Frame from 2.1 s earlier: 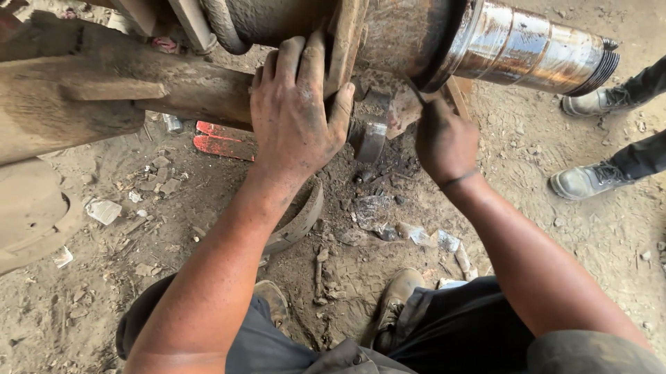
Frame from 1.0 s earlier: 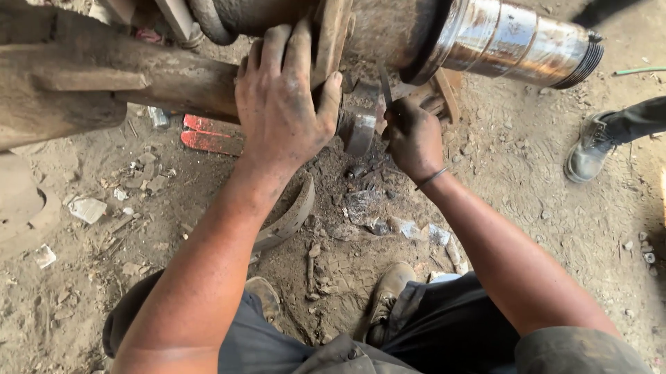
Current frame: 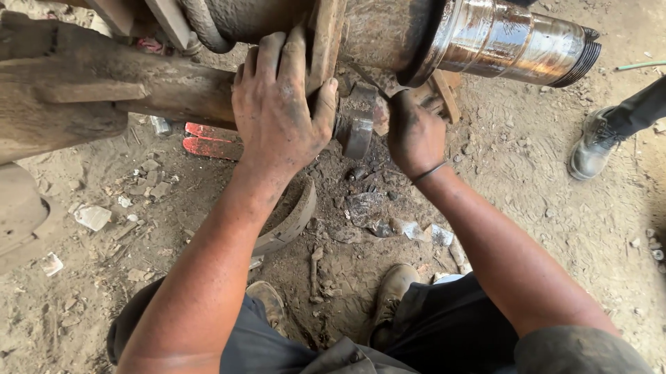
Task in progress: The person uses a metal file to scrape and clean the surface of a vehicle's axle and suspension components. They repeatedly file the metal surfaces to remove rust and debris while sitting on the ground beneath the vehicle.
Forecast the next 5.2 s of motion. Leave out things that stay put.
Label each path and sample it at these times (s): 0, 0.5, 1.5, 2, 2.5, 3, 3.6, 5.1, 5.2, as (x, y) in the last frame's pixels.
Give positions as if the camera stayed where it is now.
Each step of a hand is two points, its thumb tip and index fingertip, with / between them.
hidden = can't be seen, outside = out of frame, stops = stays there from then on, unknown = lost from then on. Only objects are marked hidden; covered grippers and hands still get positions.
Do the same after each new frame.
thin flat metal file: (369, 80) (392, 94) (374, 84) (380, 84) (379, 81) (393, 92) (406, 94) (370, 75) (378, 72)
right hand: (398, 100)/(395, 102) (404, 99)/(406, 110) (390, 97)/(394, 107) (393, 99)/(403, 112) (398, 102)/(408, 114) (410, 96)/(419, 110) (415, 97)/(424, 114) (390, 99)/(388, 108) (399, 94)/(400, 105)

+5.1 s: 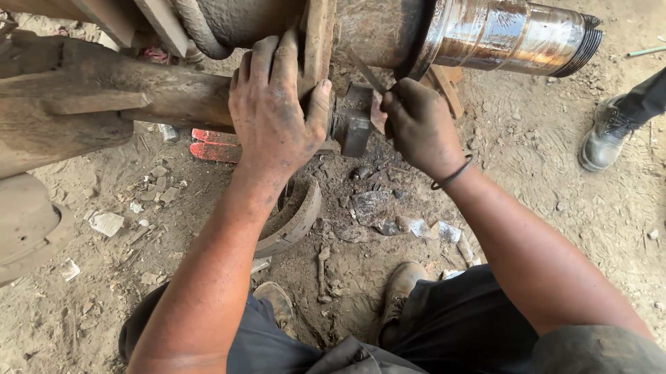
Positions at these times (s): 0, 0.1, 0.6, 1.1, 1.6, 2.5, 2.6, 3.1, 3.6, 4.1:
thin flat metal file: (367, 73) (375, 69) (375, 64) (380, 59) (368, 63) (358, 63) (362, 62) (373, 60) (399, 50) (405, 56)
right hand: (388, 96)/(387, 105) (397, 90)/(399, 101) (392, 87)/(399, 101) (393, 76)/(395, 90) (387, 81)/(396, 96) (388, 76)/(394, 99) (388, 77)/(396, 98) (395, 78)/(399, 92) (418, 63)/(420, 87) (422, 70)/(422, 84)

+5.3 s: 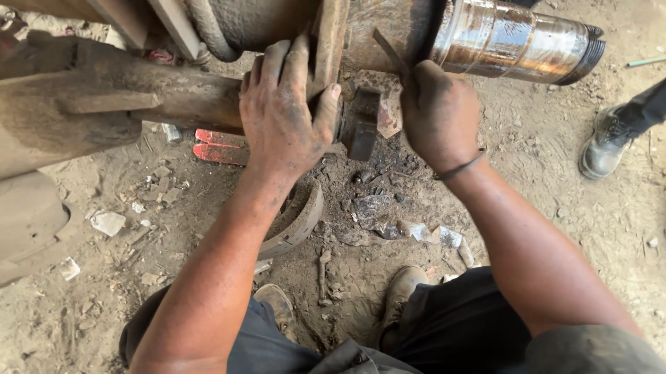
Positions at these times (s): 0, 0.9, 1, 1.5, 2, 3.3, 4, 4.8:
thin flat metal file: (390, 51) (406, 77) (405, 75) (413, 71) (424, 50) (406, 96) (408, 87) (379, 102)
right hand: (414, 76)/(418, 93) (409, 99)/(398, 106) (405, 105)/(393, 111) (411, 91)/(398, 98) (409, 85)/(402, 95) (419, 110)/(411, 120) (418, 96)/(412, 101) (381, 124)/(367, 122)

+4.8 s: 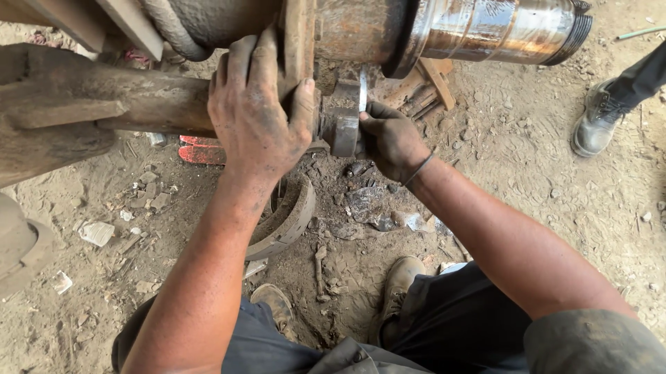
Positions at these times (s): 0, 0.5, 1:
thin flat metal file: (363, 91) (368, 79) (362, 82)
right hand: (367, 115)/(353, 113) (383, 96)/(386, 107) (379, 93)/(385, 104)

